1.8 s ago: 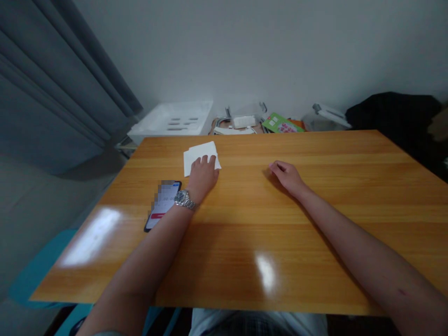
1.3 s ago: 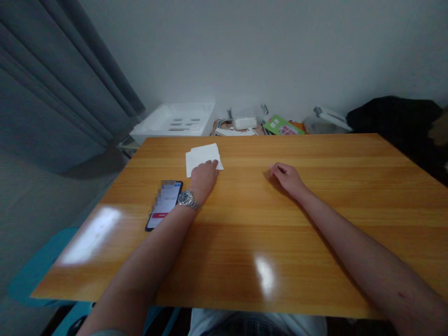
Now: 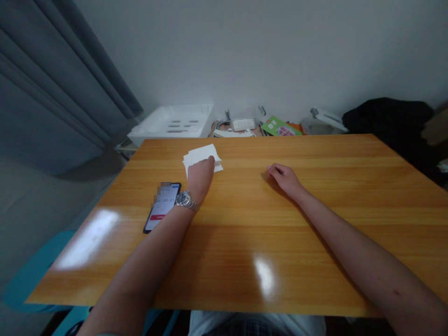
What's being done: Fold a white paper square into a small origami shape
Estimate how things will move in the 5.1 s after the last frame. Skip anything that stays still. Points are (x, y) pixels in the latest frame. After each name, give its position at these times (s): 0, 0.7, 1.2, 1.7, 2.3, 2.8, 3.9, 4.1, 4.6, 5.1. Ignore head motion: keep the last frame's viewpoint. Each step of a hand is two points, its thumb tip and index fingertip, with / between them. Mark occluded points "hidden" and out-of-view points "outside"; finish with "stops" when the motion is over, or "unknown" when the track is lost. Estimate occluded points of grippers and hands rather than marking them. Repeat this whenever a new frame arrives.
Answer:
white paper square: (202, 159) (243, 179) (250, 188) (250, 190) (248, 196) (247, 196) (250, 196) (250, 195) (251, 196) (252, 190)
left hand: (213, 163)/(211, 165) (250, 193)/(255, 189) (261, 211)/(260, 207) (248, 198)/(245, 177) (246, 199)/(244, 182) (247, 201)/(240, 180) (248, 204)/(246, 183) (245, 199)/(246, 184) (244, 198)/(247, 186) (245, 205)/(248, 197)
right hand: (267, 167)/(271, 177) (275, 161)/(277, 171) (273, 161)/(275, 173) (269, 163)/(271, 174) (251, 194)/(249, 178) (252, 198)/(251, 180) (257, 198)/(252, 183) (258, 215)/(251, 200) (259, 215)/(254, 206) (261, 207)/(258, 205)

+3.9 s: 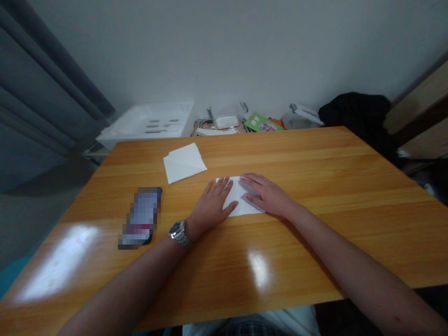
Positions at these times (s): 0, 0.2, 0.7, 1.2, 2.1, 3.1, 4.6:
left hand: (237, 203)/(233, 182) (233, 198)/(233, 183) (232, 197)/(234, 185) (233, 205)/(236, 196) (232, 194)/(230, 187) (232, 197)/(231, 186) (224, 187)/(227, 182)
right hand: (245, 196)/(239, 182) (246, 213)/(239, 199) (247, 214)/(243, 204) (249, 205)/(246, 203) (252, 187)/(253, 190) (248, 190)/(248, 186) (248, 188)/(248, 181)

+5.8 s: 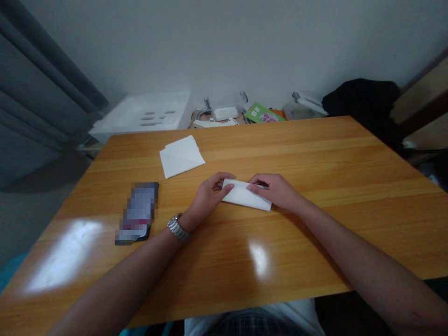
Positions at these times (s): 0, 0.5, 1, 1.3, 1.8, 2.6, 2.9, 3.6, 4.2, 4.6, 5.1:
left hand: (233, 186)/(234, 179) (233, 186)/(233, 180) (233, 186)/(235, 181) (233, 186)/(234, 180) (233, 185)/(234, 180) (234, 185)/(231, 176) (237, 190)/(235, 179) (233, 181)/(234, 174) (231, 178)/(233, 182) stops
right hand: (249, 187)/(248, 190) (250, 185)/(247, 182) (250, 184)/(248, 183) (250, 184)/(248, 183) (250, 185)/(248, 181) (250, 187)/(248, 185) (248, 192)/(246, 193) (248, 182)/(249, 188) (250, 179)/(250, 184) stops

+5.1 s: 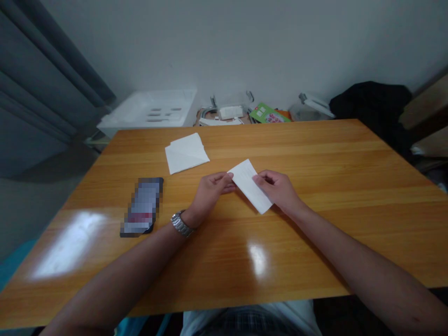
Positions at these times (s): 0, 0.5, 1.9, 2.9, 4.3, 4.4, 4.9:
white paper square: (252, 187) (247, 192) (249, 202) (251, 199) (253, 192) (253, 192) (254, 188)
left hand: (233, 174)/(238, 177) (233, 173)/(233, 179) (242, 182)/(239, 188) (243, 183)/(242, 189) (247, 190)/(244, 194) (248, 190)/(244, 194) (248, 192)/(245, 197)
right hand: (253, 177)/(254, 184) (248, 185)/(254, 192) (252, 179)/(258, 188) (255, 175)/(255, 183) (261, 169)/(264, 180) (261, 169)/(263, 180) (263, 166)/(267, 178)

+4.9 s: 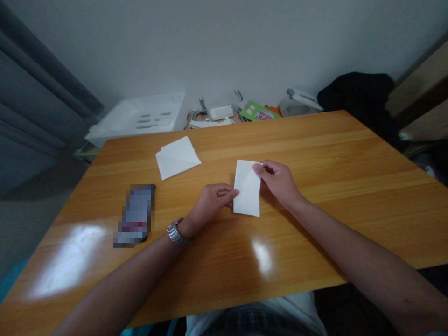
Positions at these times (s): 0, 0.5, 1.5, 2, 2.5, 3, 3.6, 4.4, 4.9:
white paper square: (247, 188) (249, 182) (250, 185) (250, 186) (251, 186) (252, 187) (251, 186) (240, 182) (239, 182)
left hand: (241, 192)/(239, 197) (241, 191)/(238, 199) (241, 203)/(244, 187) (241, 204)/(244, 188) (241, 209)/(245, 192) (241, 212)/(247, 195) (237, 215)/(247, 194) (232, 198)/(233, 181) (230, 195)/(231, 182)
right hand: (254, 165)/(259, 177) (259, 161)/(262, 172) (254, 166)/(257, 174) (248, 184)/(238, 177) (247, 190)/(238, 176) (245, 180)/(238, 165) (245, 179)/(238, 166) (250, 184)/(244, 172) (252, 186)/(246, 178)

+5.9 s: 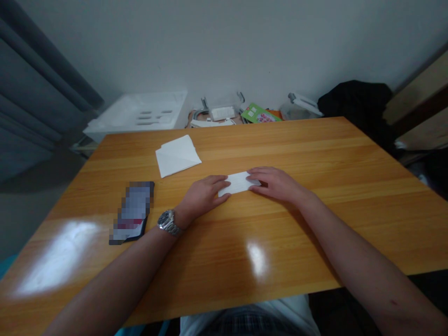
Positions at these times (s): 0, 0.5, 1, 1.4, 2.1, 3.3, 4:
white paper square: (238, 183) (238, 183) (239, 179) (239, 177) (237, 182) (234, 176) (232, 174)
left hand: (228, 195)/(229, 185) (229, 194)/(230, 185) (229, 191)/(230, 186) (226, 184)/(227, 181) (221, 179)/(223, 173) (235, 201)/(240, 185) (234, 199)/(240, 184)
right hand: (251, 188)/(246, 181) (251, 189)/(245, 181) (250, 186)/(247, 181) (251, 178)/(249, 177) (251, 175)/(249, 169) (250, 178)/(243, 166) (251, 189)/(244, 175)

